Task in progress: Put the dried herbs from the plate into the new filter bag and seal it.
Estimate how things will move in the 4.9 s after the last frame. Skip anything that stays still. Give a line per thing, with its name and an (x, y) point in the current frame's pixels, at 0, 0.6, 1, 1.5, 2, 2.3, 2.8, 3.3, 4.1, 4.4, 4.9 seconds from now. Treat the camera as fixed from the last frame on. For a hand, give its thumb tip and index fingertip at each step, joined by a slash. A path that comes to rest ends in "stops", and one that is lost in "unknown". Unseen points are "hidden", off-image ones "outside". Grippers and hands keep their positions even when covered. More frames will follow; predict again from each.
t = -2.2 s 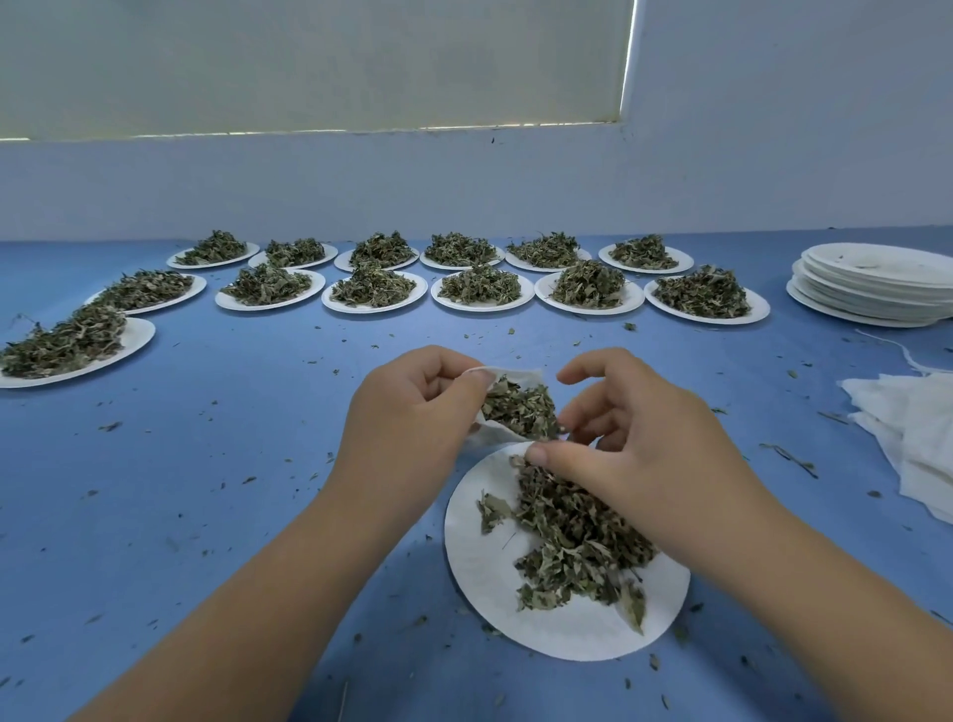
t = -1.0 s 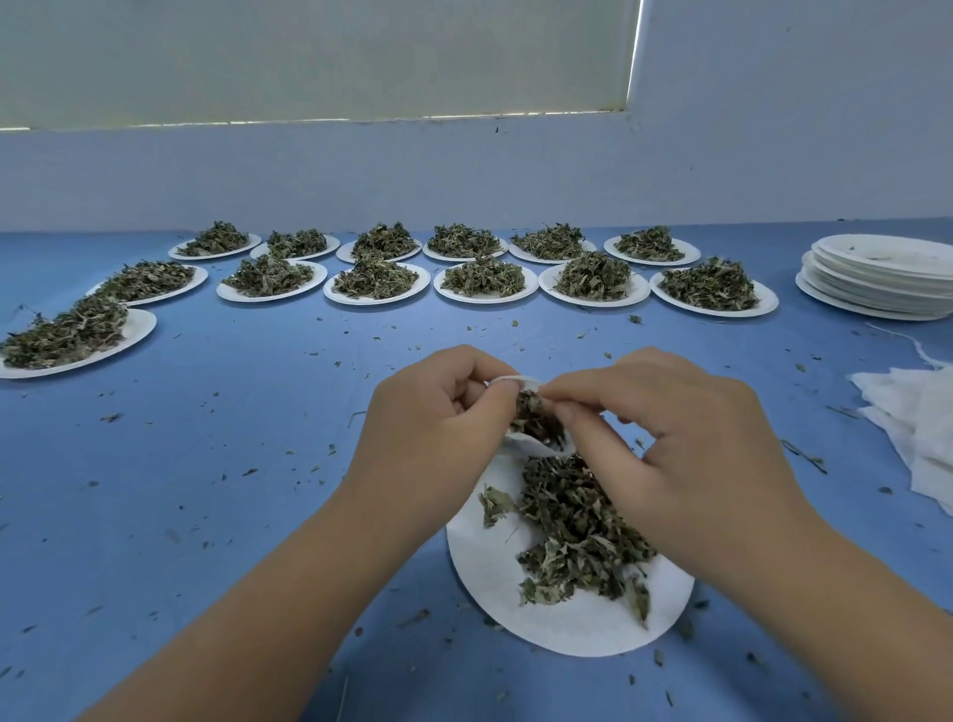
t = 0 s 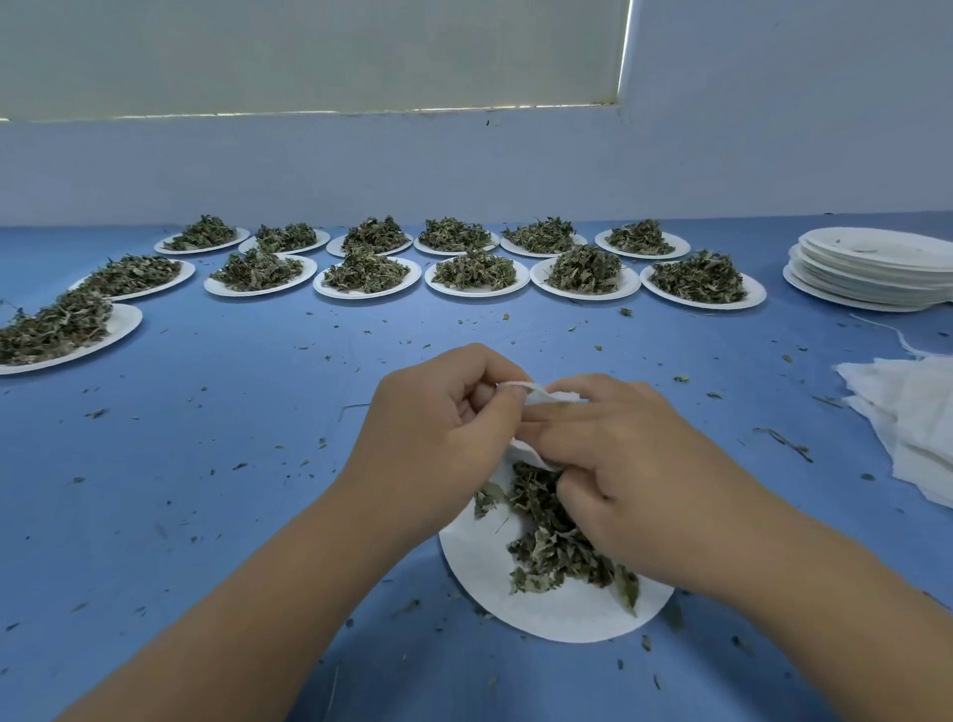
white filter bag: (533, 423) (506, 405) (508, 406) (503, 402) (501, 401) (516, 416) (539, 440) (552, 432) (543, 432) (527, 411) (505, 397)
bunch of dried herbs: (557, 536) (557, 536) (566, 515) (551, 517) (579, 494) (572, 464) (564, 424) (564, 425) (553, 430) (572, 506) (572, 506)
left hand: (513, 389)/(536, 398) (474, 358)/(490, 366) (474, 358)/(490, 370) (471, 357)/(487, 366) (466, 359)/(485, 366) (493, 376)/(506, 386) (524, 397)/(547, 410) (536, 405)/(559, 416) (524, 390)/(547, 402) (500, 366)/(525, 381) (475, 344)/(495, 359)
right hand: (571, 467)/(496, 470) (640, 547)/(533, 504) (605, 556)/(491, 505) (548, 526)/(473, 521) (570, 494)/(542, 473) (558, 451)/(548, 399) (542, 443)/(551, 416) (545, 446)/(572, 423) (572, 418)/(559, 418) (616, 350)/(601, 342) (539, 419)/(554, 374)

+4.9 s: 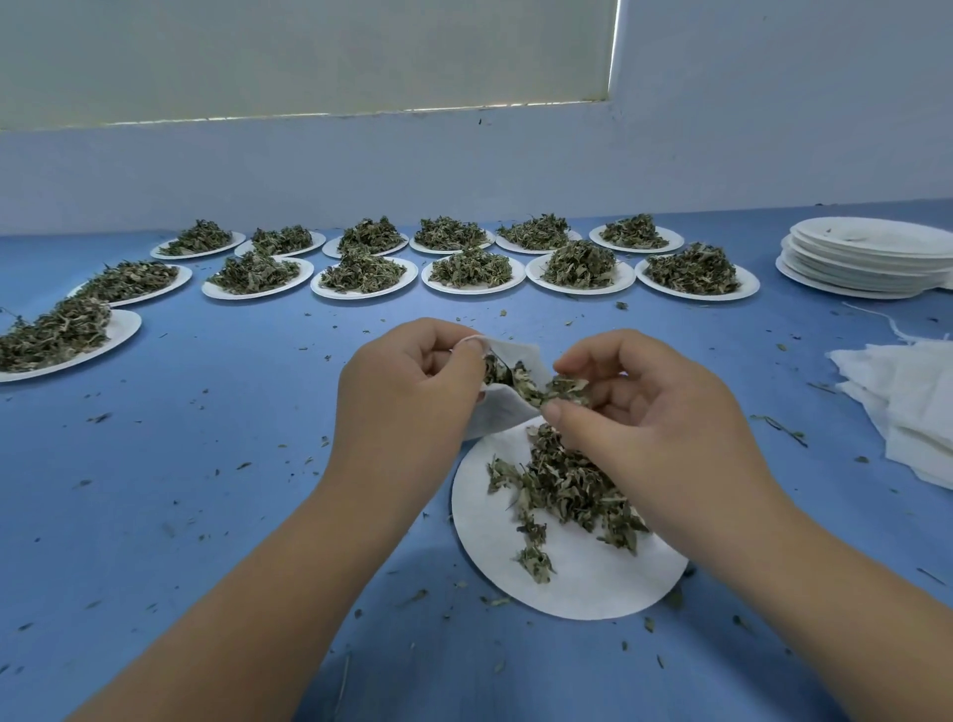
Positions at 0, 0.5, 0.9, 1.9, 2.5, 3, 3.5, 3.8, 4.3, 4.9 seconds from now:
white filter bag: (505, 389) (539, 418) (541, 427) (534, 412) (494, 378) (487, 372) (505, 388) (508, 395) (523, 415) (529, 426)
bunch of dried herbs: (570, 488) (570, 488) (570, 488) (570, 488) (570, 488) (570, 488) (586, 503) (592, 510) (591, 485) (570, 414)
left hand: (474, 337)/(494, 352) (525, 373)/(554, 382) (527, 368)/(555, 375) (518, 357)/(545, 363) (458, 322)/(481, 334) (451, 322)/(474, 328) (471, 344)/(487, 347) (475, 349)/(490, 354) (492, 372)/(511, 372) (505, 376)/(528, 380)
right hand: (538, 409)/(552, 365) (541, 405)/(529, 402) (542, 400)/(526, 391) (580, 430)/(498, 398) (588, 393)/(562, 380) (602, 531)/(529, 473) (582, 519)/(520, 512) (580, 509)/(530, 515) (576, 486)/(549, 467) (552, 424)/(558, 396)

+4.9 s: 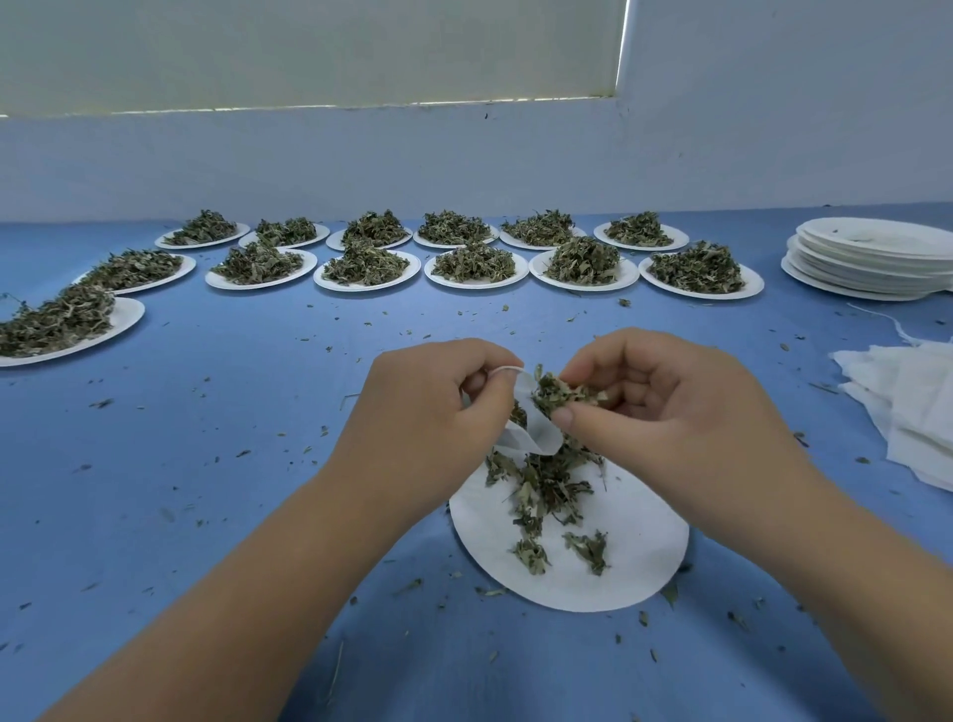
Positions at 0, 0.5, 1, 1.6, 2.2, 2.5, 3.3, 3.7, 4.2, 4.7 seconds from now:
white filter bag: (527, 418) (533, 416) (533, 419) (534, 418) (539, 414) (495, 371) (491, 366) (494, 371) (496, 374) (500, 379)
bunch of dried herbs: (564, 400) (561, 409) (554, 405) (545, 410) (557, 481) (557, 481) (555, 491) (554, 497) (573, 494) (567, 496)
left hand: (504, 368)/(527, 373) (516, 376)/(542, 380) (519, 376)/(546, 383) (521, 378)/(549, 387) (519, 366)/(554, 371) (462, 318)/(488, 328) (451, 318)/(477, 321) (457, 324)/(479, 327) (460, 327)/(479, 329) (465, 332)/(481, 335)
right hand: (550, 417)/(556, 389) (539, 420)/(554, 399) (539, 415)/(535, 409) (548, 409)/(534, 406) (586, 434)/(510, 429) (579, 404)/(553, 396) (522, 523)/(499, 453) (528, 504)/(501, 484) (584, 579)/(525, 450) (557, 532)/(515, 472)

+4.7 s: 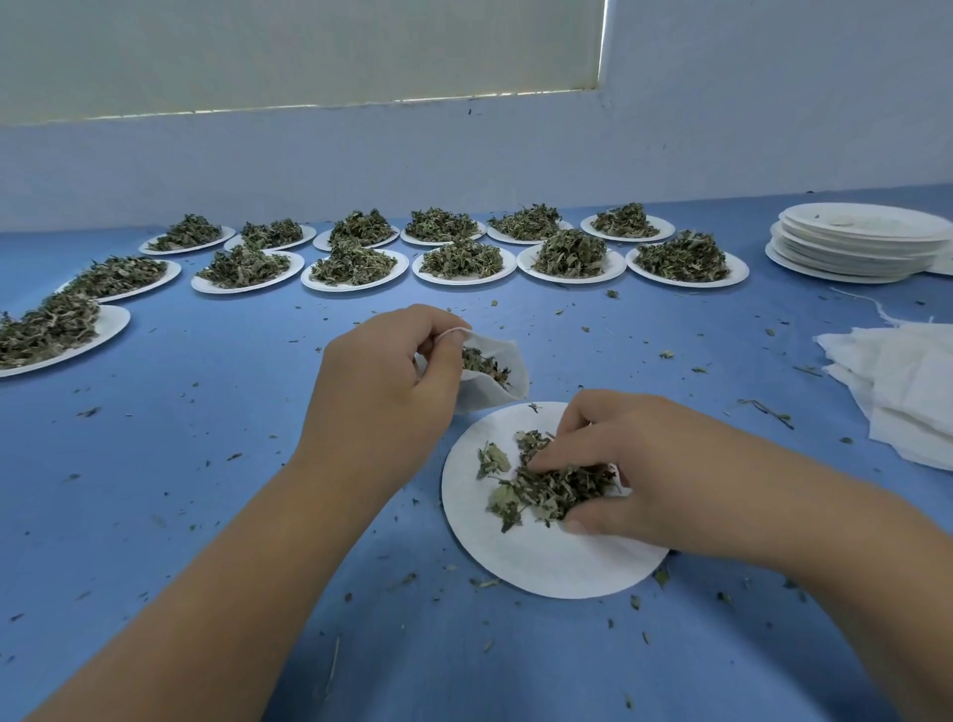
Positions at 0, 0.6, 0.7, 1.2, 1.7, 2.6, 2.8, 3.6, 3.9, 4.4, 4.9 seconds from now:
white filter bag: (488, 372) (494, 381) (493, 382) (508, 394) (521, 410) (531, 407) (527, 406) (526, 388) (514, 381) (526, 410) (527, 404)
bunch of dried herbs: (558, 485) (564, 468) (566, 463) (580, 409) (559, 401) (543, 400) (538, 395) (525, 484) stops
left hand: (452, 327)/(468, 330) (459, 337)/(474, 338) (457, 337)/(476, 340) (476, 349)/(491, 356) (509, 369)/(527, 372) (519, 370)/(549, 380) (515, 364)/(543, 377) (496, 350)/(518, 367) (486, 338)/(504, 357) (512, 368)/(537, 379) (517, 369)/(547, 376)
right hand: (549, 521)/(506, 465) (561, 475)/(525, 465) (567, 472)/(540, 460) (578, 416)/(559, 389) (537, 408)/(538, 396) (535, 404)/(527, 393) (529, 400)/(517, 377) (572, 341)/(573, 311) (526, 427)/(533, 337) (522, 409)/(512, 389) (517, 402)/(501, 390)

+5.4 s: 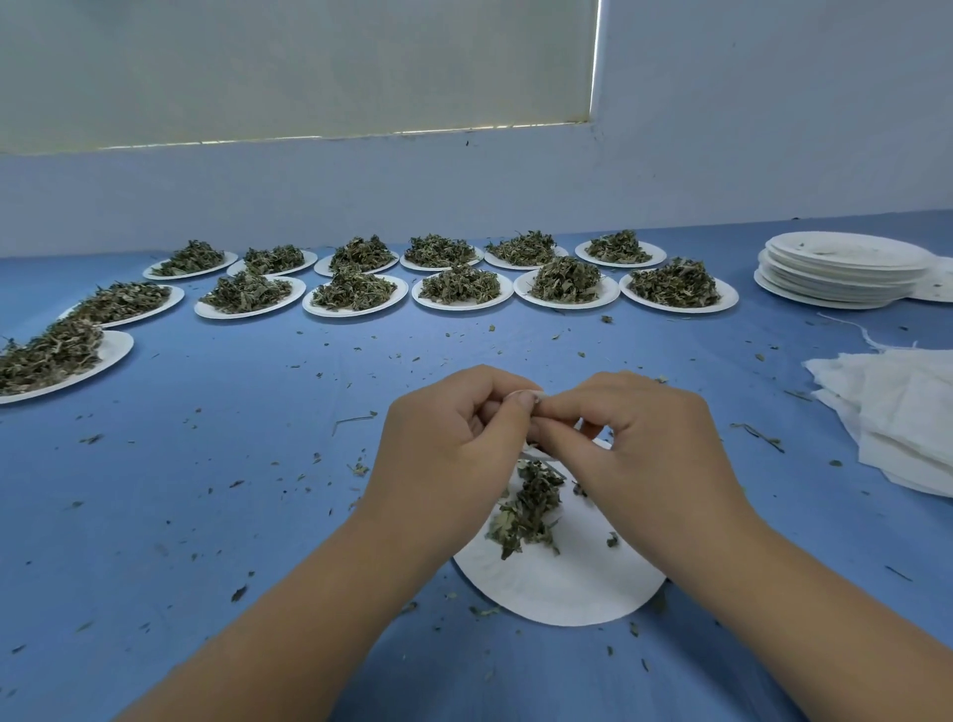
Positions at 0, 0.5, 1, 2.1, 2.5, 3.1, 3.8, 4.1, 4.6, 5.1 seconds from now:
white filter bag: (533, 433) (516, 399) (515, 408) (474, 372) (473, 380) (487, 387) (503, 398) (523, 429) (535, 437) (538, 448)
bunch of dried herbs: (527, 509) (527, 509) (527, 509) (515, 510) (545, 512) (527, 538) (566, 434) (546, 424) (550, 424) (544, 443)
left hand: (524, 393)/(552, 401) (502, 374)/(523, 382) (500, 373)/(527, 380) (429, 331)/(457, 333) (434, 339)/(461, 338) (448, 352)/(473, 352) (463, 365)/(485, 368) (503, 390)/(521, 387) (527, 400)/(551, 394) (526, 404)/(551, 406)
right hand: (525, 424)/(512, 420) (501, 460)/(473, 403) (520, 444)/(494, 418) (476, 549)/(458, 448) (527, 539)/(491, 484) (511, 534)/(473, 520) (552, 447)/(535, 445) (545, 439)/(518, 429) (540, 443)/(545, 427) (549, 433)/(522, 441)

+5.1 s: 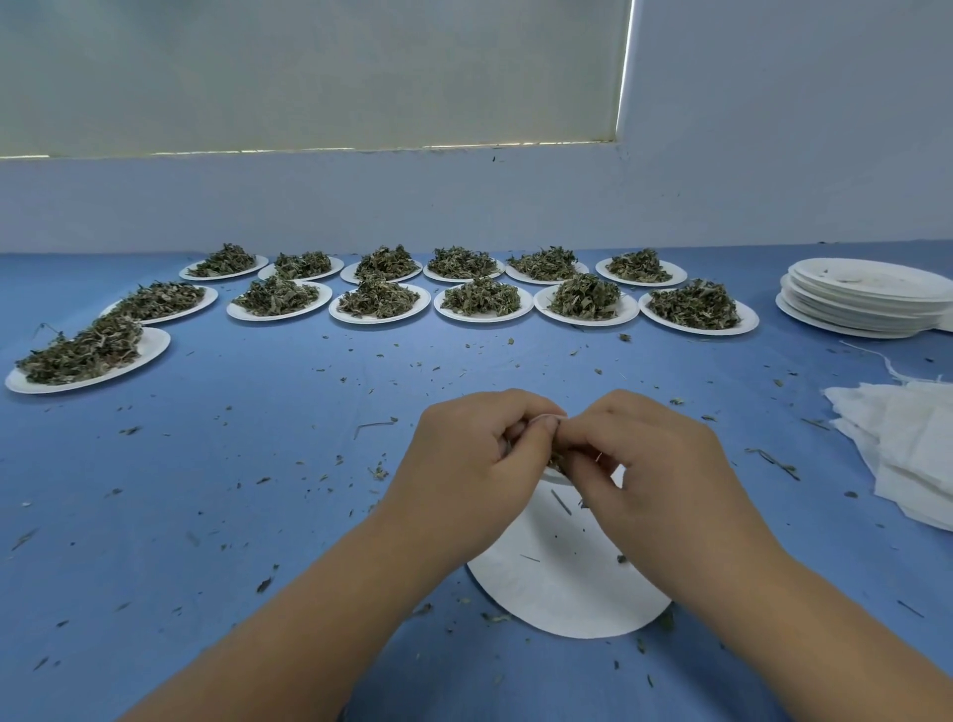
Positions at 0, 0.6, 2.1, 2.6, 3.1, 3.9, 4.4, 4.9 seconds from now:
white filter bag: (554, 463) (525, 411) (546, 425) (546, 426) (555, 437) (572, 455) (566, 450) (594, 473)
bunch of dried herbs: (560, 459) (528, 409) (542, 423) (544, 424) (554, 437) (558, 446) (560, 451) hidden
left hand: (544, 420)/(569, 423) (501, 367)/(524, 373) (514, 387)/(543, 391) (516, 386)/(545, 393) (526, 401)/(555, 406) (553, 418)/(592, 419) (557, 411)/(595, 415) (590, 432)/(625, 436)
right hand: (565, 449)/(539, 455) (529, 485)/(566, 414) (613, 563)/(612, 533) (608, 514)/(584, 530) (597, 432)/(591, 427) (538, 456)/(544, 440) (560, 449)/(550, 437) (556, 461)/(582, 451)

